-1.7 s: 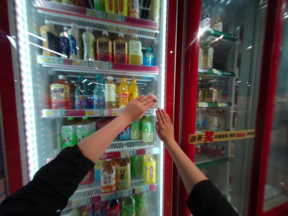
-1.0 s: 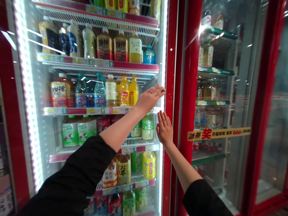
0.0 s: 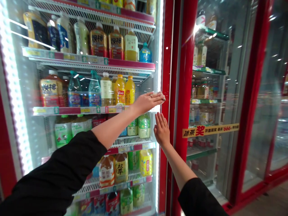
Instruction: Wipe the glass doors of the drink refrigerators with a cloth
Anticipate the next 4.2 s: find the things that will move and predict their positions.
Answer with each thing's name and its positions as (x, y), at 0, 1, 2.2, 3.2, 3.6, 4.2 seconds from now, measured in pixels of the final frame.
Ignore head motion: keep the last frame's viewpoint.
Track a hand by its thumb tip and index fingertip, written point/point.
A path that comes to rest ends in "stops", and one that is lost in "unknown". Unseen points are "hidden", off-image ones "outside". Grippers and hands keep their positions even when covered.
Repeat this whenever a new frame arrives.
small white cloth: (160, 97) (165, 111) (146, 110) (135, 110) (124, 99) (123, 98)
left hand: (156, 102)/(165, 101) (160, 119)/(168, 114) (138, 117)/(151, 113) (129, 119)/(139, 112) (119, 108)/(129, 98) (120, 110)/(130, 98)
right hand: (156, 125)/(154, 114) (160, 136)/(159, 125) (150, 123)/(157, 111) (141, 120)/(146, 108) (139, 124)/(136, 112) (137, 124)/(135, 112)

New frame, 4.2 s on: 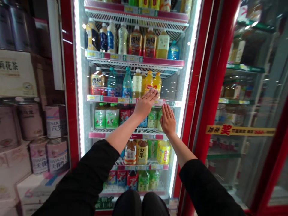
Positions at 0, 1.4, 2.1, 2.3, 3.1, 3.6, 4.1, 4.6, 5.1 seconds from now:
small white cloth: (154, 92) (141, 97) (144, 104) (135, 103) (128, 91) (118, 92) (119, 103) (115, 103) (106, 110)
left hand: (149, 102)/(160, 92) (137, 105)/(147, 97) (138, 111)/(147, 105) (128, 111)/(138, 106) (125, 100)/(131, 91) (113, 101)/(121, 92) (117, 112)/(125, 106) (110, 113)/(120, 105) (104, 120)/(110, 110)
right hand: (162, 116)/(161, 105) (146, 112)/(149, 100) (147, 112)/(150, 100) (146, 112)/(150, 100) (137, 113)/(141, 101) (134, 116)/(131, 105) (125, 110)/(123, 97) stops

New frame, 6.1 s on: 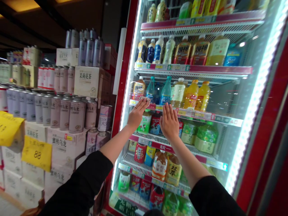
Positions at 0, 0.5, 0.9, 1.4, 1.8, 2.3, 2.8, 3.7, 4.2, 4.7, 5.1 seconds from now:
small white cloth: (145, 101) (139, 97) (140, 101) (127, 103) (123, 108) (119, 110) (121, 108) (119, 112) (118, 109) (122, 107) (131, 107)
left hand: (140, 111)/(150, 100) (135, 106)/(143, 95) (134, 110)/(144, 101) (125, 110)/(131, 101) (122, 116)/(127, 106) (119, 118)/(123, 108) (120, 114)/(124, 106) (119, 93)/(121, 83) (116, 95)/(121, 85) (115, 96)/(120, 86) (117, 101)/(122, 90)
right hand: (162, 116)/(164, 104) (153, 115)/(152, 104) (147, 114)/(146, 104) (147, 115)/(146, 104) (147, 115)/(146, 104) (147, 115)/(146, 104) (136, 115)/(129, 104) (120, 116)/(114, 112) (119, 114)/(116, 111) (125, 113)/(118, 109) (135, 114)/(127, 109)

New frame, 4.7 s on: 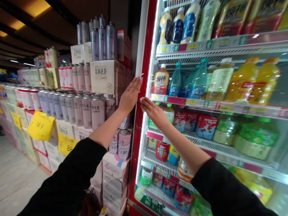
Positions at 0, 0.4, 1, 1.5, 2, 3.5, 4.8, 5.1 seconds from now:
small white cloth: (144, 104) (155, 103) (164, 104) (171, 106) (183, 115) (177, 119) (185, 119) (196, 108)
left hand: (136, 91)/(142, 78) (139, 96)/(145, 83) (152, 116)/(155, 104) (151, 117)/(154, 105) (163, 121)/(169, 108) (162, 121)/(169, 106) (175, 122)/(178, 108) (175, 122)/(177, 107)
right hand: (147, 110)/(139, 106) (160, 111)/(150, 106) (166, 112)/(157, 104) (174, 116)/(165, 108) (187, 122)/(177, 114) (181, 127)/(171, 119) (191, 128)/(179, 121) (199, 118)/(187, 109)

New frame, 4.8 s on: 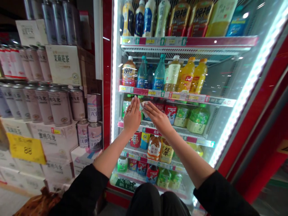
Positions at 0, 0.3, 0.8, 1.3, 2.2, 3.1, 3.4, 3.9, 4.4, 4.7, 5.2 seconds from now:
small white cloth: (145, 107) (152, 98) (155, 104) (156, 109) (160, 104) (172, 106) (164, 107) (164, 103) (173, 104) (176, 111) (173, 109)
left hand: (138, 111)/(138, 97) (139, 111)/(138, 97) (137, 111)/(139, 97) (141, 112)/(143, 98) (150, 114)/(151, 100) (154, 115)/(150, 103) (153, 115)/(150, 103) (154, 115)/(150, 103) (154, 115)/(150, 102) (153, 116)/(151, 102) (166, 120)/(165, 105)
right hand: (150, 115)/(140, 109) (155, 106)/(146, 99) (158, 111)/(149, 104) (160, 116)/(150, 110) (163, 112)/(155, 103) (175, 114)/(168, 105) (168, 115)/(162, 106) (167, 110)/(160, 100) (177, 110)/(172, 99) (180, 121)/(172, 111) (177, 119)/(168, 110)

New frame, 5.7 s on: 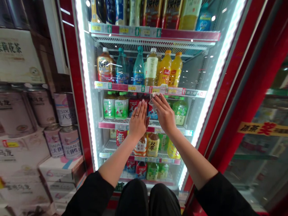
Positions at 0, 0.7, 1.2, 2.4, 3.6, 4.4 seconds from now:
small white cloth: (154, 98) (153, 105) (156, 100) (166, 95) (171, 98) (162, 102)
left hand: (148, 116)/(146, 103) (147, 117)/(145, 103) (147, 117)/(146, 104) (156, 117)/(156, 104) stops
right hand: (157, 107)/(149, 97) (159, 113)/(150, 104) (160, 108)/(151, 100) (168, 103)/(160, 94) (173, 104)/(166, 97) (165, 110)/(156, 101)

